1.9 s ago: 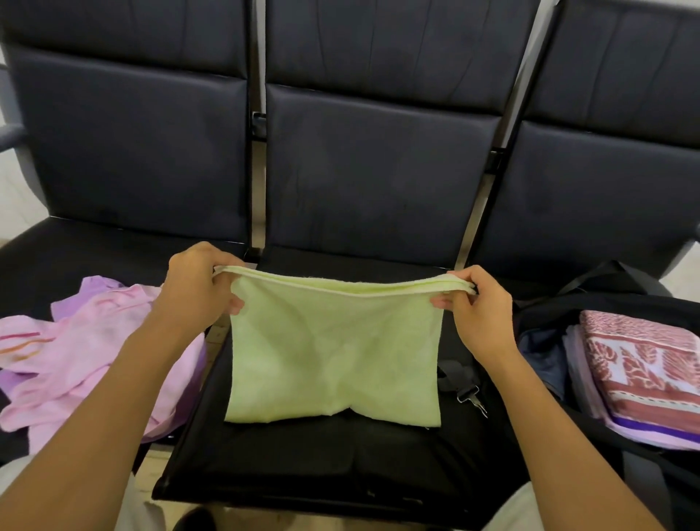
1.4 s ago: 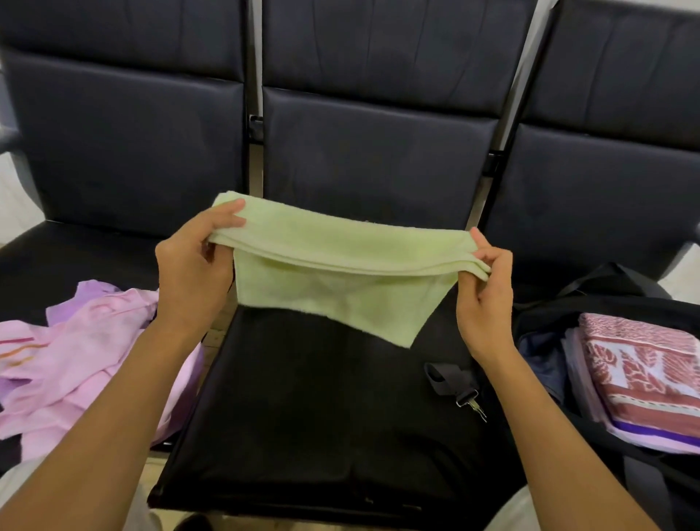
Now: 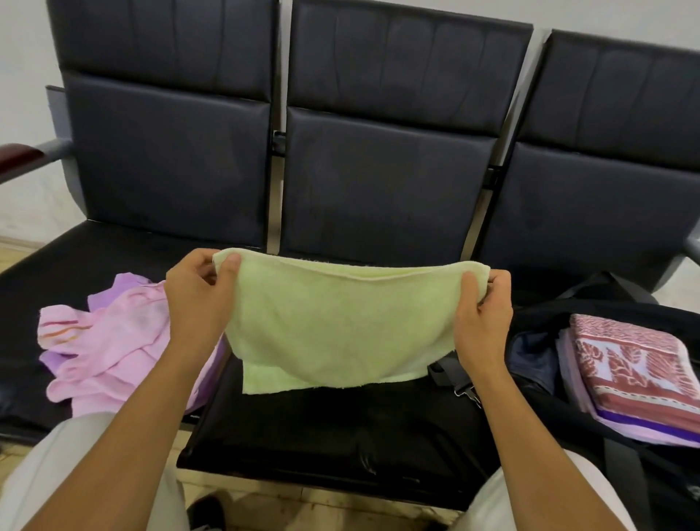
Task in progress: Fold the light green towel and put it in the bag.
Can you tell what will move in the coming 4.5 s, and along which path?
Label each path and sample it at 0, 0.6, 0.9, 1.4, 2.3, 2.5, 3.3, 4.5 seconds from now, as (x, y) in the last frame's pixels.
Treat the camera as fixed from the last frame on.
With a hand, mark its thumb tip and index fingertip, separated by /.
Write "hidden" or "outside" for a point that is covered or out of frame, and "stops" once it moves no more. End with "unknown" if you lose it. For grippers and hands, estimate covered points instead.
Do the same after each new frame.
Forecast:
light green towel: (345, 323) (353, 322) (354, 336) (341, 354) (341, 354) (341, 355) (341, 355) (346, 306)
left hand: (231, 253)/(232, 256) (259, 258)/(263, 264) (318, 278)/(318, 279) (344, 295)/(344, 288) (343, 296)/(346, 288) (342, 296)/(349, 290) (349, 301)/(351, 297) (322, 253)/(320, 247)
right hand: (470, 273)/(470, 282) (460, 279)/(456, 284) (400, 287)/(398, 299) (347, 304)/(347, 299) (350, 300)/(348, 296) (351, 302)/(349, 295) (360, 299)/(349, 300) (404, 271)/(404, 258)

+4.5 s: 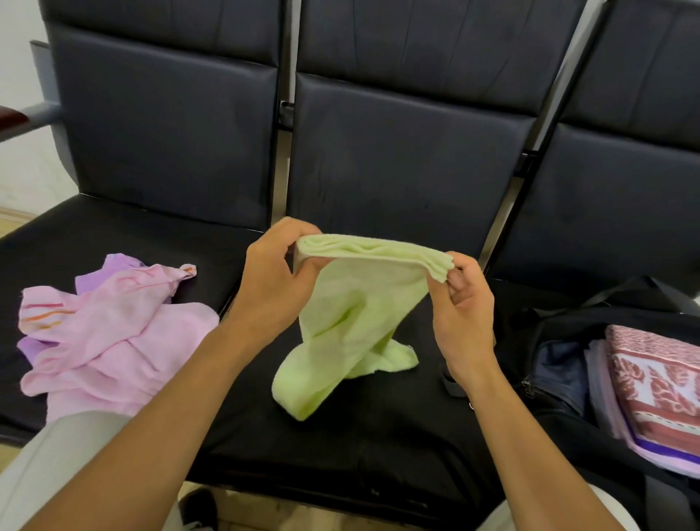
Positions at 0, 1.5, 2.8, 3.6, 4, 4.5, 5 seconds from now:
light green towel: (355, 312) (336, 352) (377, 321) (370, 321) (358, 319) (354, 323) (378, 317)
left hand: (329, 247)/(326, 241) (325, 259)/(335, 274) (325, 266)/(343, 256) (314, 262)/(326, 245) (302, 263)/(326, 244) (294, 263)/(318, 252) (321, 243)/(326, 246)
right hand: (426, 272)/(428, 258) (418, 283)/(388, 280) (416, 297)/(401, 285) (413, 308)/(411, 292) (407, 313)/(402, 290) (399, 322)/(408, 312) (424, 281)/(389, 284)

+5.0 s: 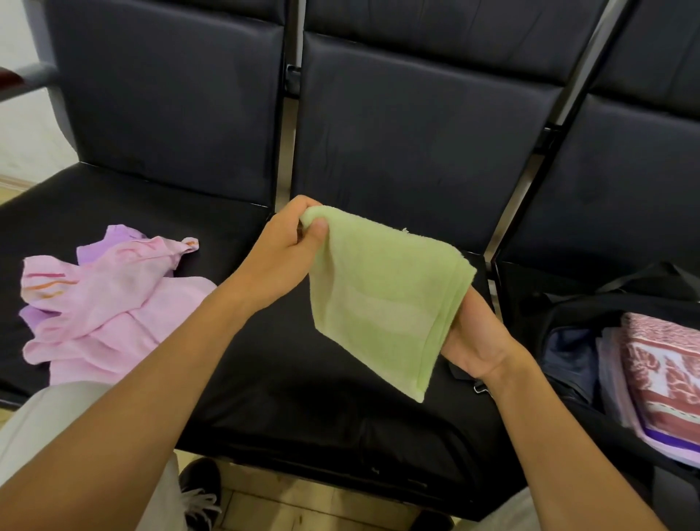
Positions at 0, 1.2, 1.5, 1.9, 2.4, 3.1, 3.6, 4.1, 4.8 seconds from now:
light green towel: (385, 296) (405, 295) (401, 292) (406, 300) (450, 322) (641, 373) (639, 375) (663, 363) (663, 363)
left hand: (327, 216)/(333, 220) (380, 265)/(382, 255) (371, 258)/(376, 241) (381, 268)/(387, 252) (432, 310)/(443, 287) (668, 363)/(670, 329) (660, 375)/(648, 335) (626, 359)/(618, 339) (261, 322)/(266, 335)
right hand: (437, 259)/(398, 261) (462, 263)/(442, 265) (460, 265)/(441, 259) (458, 271)/(442, 270) (525, 310)/(512, 295) outside outside (698, 361)/(694, 369) (337, 294)/(328, 310)

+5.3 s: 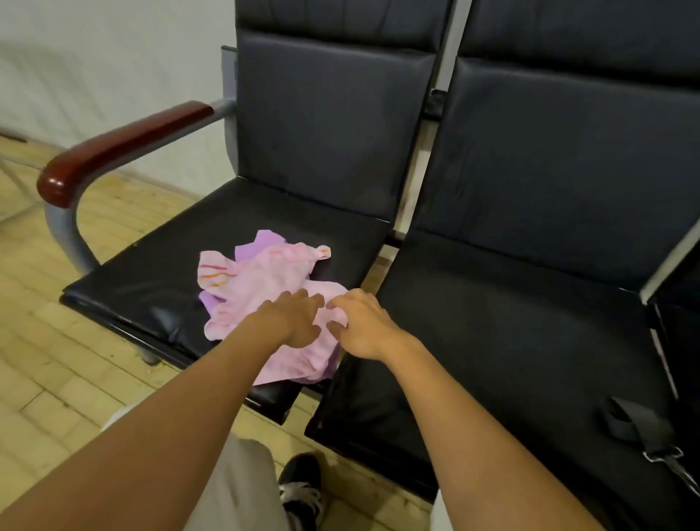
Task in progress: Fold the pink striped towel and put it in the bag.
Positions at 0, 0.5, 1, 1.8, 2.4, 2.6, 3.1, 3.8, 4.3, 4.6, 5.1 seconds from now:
pink striped towel: (266, 293) (285, 323) (288, 333) (415, 302) (507, 339) (484, 363) (486, 345) (491, 339) (467, 370) (472, 359) (543, 328)
left hand: (320, 324)/(321, 296) (286, 286)/(283, 284) (346, 292)/(349, 267) (388, 284)/(392, 280) (489, 300)/(472, 302) (507, 325)/(521, 317) (484, 288)/(478, 297) (454, 296)/(462, 301) (537, 301)/(544, 303) (471, 331)/(479, 318) (541, 225)/(560, 242)
right hand: (331, 321)/(327, 304) (324, 321)/(318, 291) (337, 300)/(329, 301) (507, 268)/(525, 291) (605, 341)/(625, 320) (533, 337)/(539, 291) (522, 294)/(511, 280) (542, 274)/(533, 276) (482, 338)/(483, 321) (560, 322)/(560, 328) outside

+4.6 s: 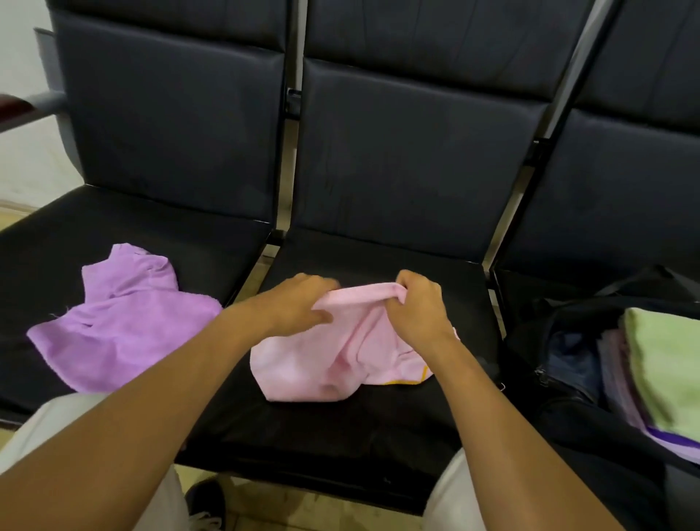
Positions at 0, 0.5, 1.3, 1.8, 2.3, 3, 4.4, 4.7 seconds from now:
pink striped towel: (341, 345) (376, 312) (472, 443) (495, 492) (476, 515) outside (370, 404) (369, 419)
left hand: (331, 319)/(337, 305) (338, 214)/(356, 227) unknown
right hand: (403, 297)/(400, 303) (492, 241)/(466, 237) unknown

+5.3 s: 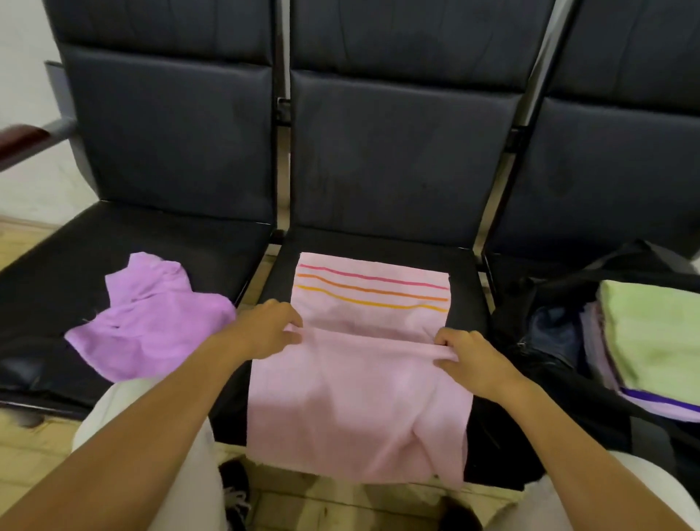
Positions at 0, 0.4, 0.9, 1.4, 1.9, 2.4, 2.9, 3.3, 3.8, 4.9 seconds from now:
pink striped towel: (363, 370) (370, 353) (368, 340) (360, 341) (357, 337) (358, 334) (356, 336) (357, 327) (351, 293) (364, 277)
left hand: (301, 334)/(301, 323) (315, 281)/(315, 282) (318, 302)/(316, 307) (295, 312)/(289, 318) (287, 269)/(291, 264) (287, 260)/(287, 255) (296, 275)/(295, 273) (283, 259)/(285, 255) (254, 220)/(254, 224) (269, 229)/(276, 208)
right hand: (436, 362)/(441, 359) (451, 328)/(454, 327) (436, 324)/(421, 311) (418, 325)/(413, 336) (443, 292)/(440, 284) (441, 285)/(443, 281) (415, 306)/(414, 304) (433, 288)/(435, 289) (456, 263)/(459, 268) (480, 242)/(480, 244)

